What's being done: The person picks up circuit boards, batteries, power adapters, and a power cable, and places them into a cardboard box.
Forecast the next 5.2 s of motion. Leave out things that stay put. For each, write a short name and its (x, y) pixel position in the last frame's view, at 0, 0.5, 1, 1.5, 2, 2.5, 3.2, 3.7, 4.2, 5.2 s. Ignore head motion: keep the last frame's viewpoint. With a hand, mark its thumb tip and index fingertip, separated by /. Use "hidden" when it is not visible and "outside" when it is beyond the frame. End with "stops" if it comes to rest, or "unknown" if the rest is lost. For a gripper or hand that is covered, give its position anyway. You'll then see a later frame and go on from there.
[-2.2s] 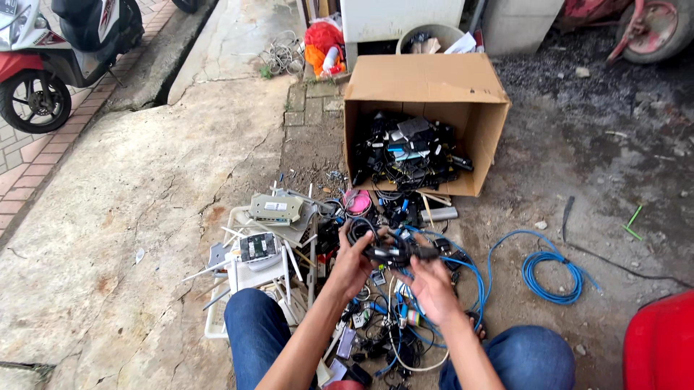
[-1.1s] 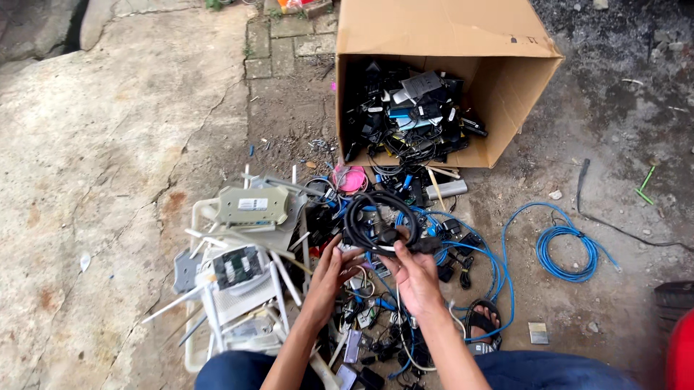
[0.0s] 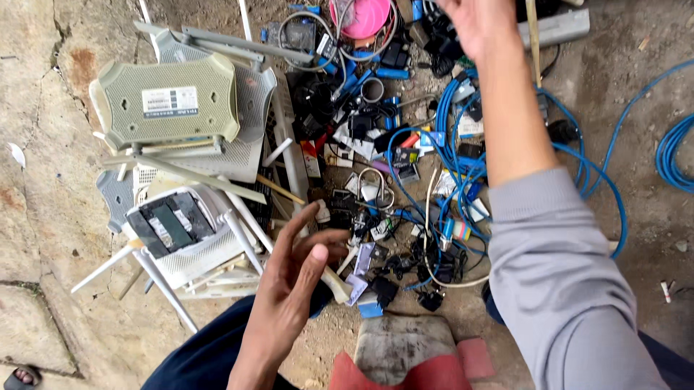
black power adapter with thin cord: (383, 290) (383, 290) (383, 290) (378, 288) (377, 287) (401, 320) (341, 255) (380, 256) (474, 261) outside
left hand: (319, 252)/(315, 208) (343, 288)/(334, 221) (313, 333)/(324, 268) (280, 339)/(290, 278) (254, 337)/(274, 272) (300, 291)/(308, 250) (179, 349)/(212, 289) (304, 262)/(309, 262) (286, 256)/(285, 261) (574, 282)/(621, 321)

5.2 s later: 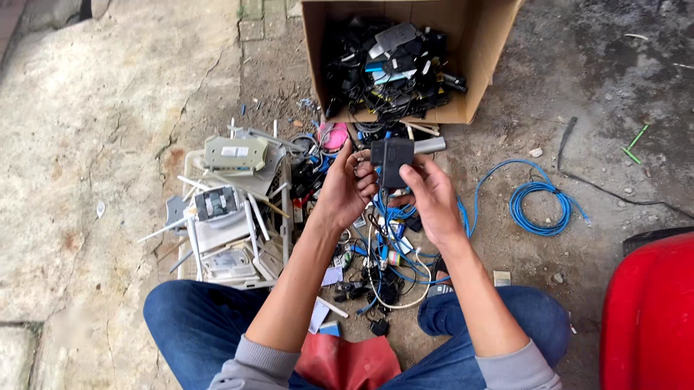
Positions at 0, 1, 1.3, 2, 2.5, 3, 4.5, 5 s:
black power adapter with thin cord: (393, 163) (396, 171) (411, 175) (401, 181) (430, 174) (424, 180) (341, 120) (336, 54)
left hand: (350, 142)/(367, 157) (370, 189)/(370, 167) (382, 190)/(383, 177) (395, 194)/(390, 183) (406, 194)/(424, 189) (422, 198)/(427, 194) (307, 193)/(310, 200) (299, 237)/(289, 240)
right hand: (404, 168)/(401, 162) (412, 175)/(401, 168) (423, 178)/(406, 176) (418, 185)/(410, 169) (450, 182)/(428, 182) (446, 186)/(434, 175) (338, 134)/(338, 129) (339, 45)/(341, 48)

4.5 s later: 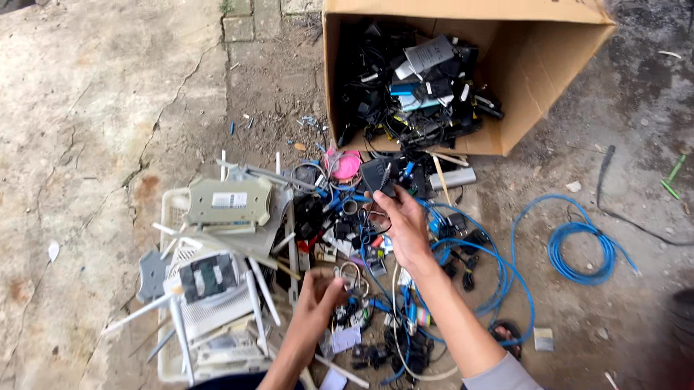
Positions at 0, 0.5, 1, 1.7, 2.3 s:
black power adapter with thin cord: (380, 175) (358, 72) hidden hidden hidden
small black adapter with bundled cord: (346, 230) (346, 230) (346, 230) (340, 235) (372, 252)
left hand: (339, 278)/(338, 279) (318, 315)/(305, 316) (316, 305)/(314, 298) (338, 357)/(328, 331) (339, 316)/(328, 310)
right hand: (378, 196)/(375, 184) (364, 62)/(364, 64) (399, 124)/(396, 123) (338, 244)/(347, 230) (374, 256)/(365, 259)

